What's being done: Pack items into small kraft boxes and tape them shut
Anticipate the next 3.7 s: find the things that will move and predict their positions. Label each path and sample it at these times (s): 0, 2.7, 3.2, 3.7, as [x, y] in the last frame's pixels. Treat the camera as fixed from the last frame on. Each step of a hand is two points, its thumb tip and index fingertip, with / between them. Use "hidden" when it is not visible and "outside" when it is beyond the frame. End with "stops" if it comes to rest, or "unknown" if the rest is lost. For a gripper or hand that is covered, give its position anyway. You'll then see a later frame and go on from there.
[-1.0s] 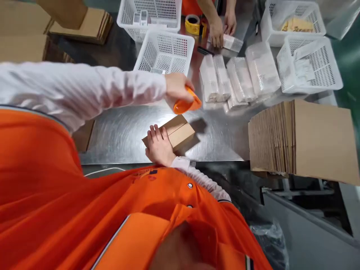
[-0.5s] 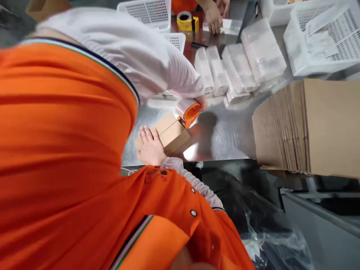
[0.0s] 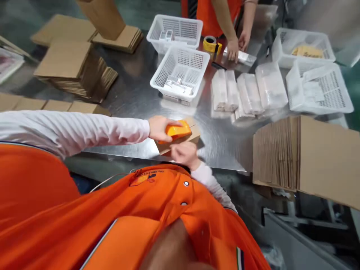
orange tape dispenser: [178, 130] [178, 111] [183, 120] hidden
small kraft box: [181, 140] hidden [235, 142] [235, 142]
small kraft box: [330, 159] [215, 133] [159, 142] [144, 146]
left hand: [171, 137]/[180, 124] [193, 104]/[185, 105] [188, 120]/[187, 121] unknown
right hand: [173, 138]/[173, 140] [239, 142]/[242, 131] [183, 145]/[190, 131] [164, 155]/[175, 139]

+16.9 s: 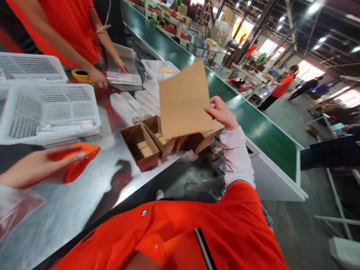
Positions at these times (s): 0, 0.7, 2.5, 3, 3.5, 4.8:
orange tape dispenser: [76, 161] [30, 187] outside [36, 166] [31, 193] hidden
small kraft box: hidden [38, 171] [48, 208] [73, 208] [81, 188] [84, 185]
left hand: [87, 151]/[91, 148] [32, 156]/[47, 173] [7, 196]/[11, 188] [50, 189]/[58, 185] [76, 192]/[68, 189] unknown

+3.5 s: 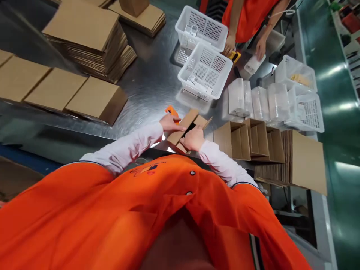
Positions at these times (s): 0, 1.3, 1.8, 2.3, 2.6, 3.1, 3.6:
orange tape dispenser: [172, 114] hidden [191, 122] [193, 123] [153, 163] [173, 148] [193, 132]
right hand: [179, 141]/[187, 137] [160, 147]/[166, 127] [170, 146]/[170, 143] [192, 108]/[194, 120] stops

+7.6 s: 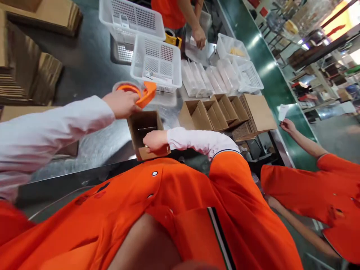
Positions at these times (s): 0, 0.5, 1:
orange tape dispenser: [137, 94] [82, 81] [117, 124]
left hand: [132, 110]/[139, 110] [115, 103]/[111, 100] [138, 132]/[133, 129]

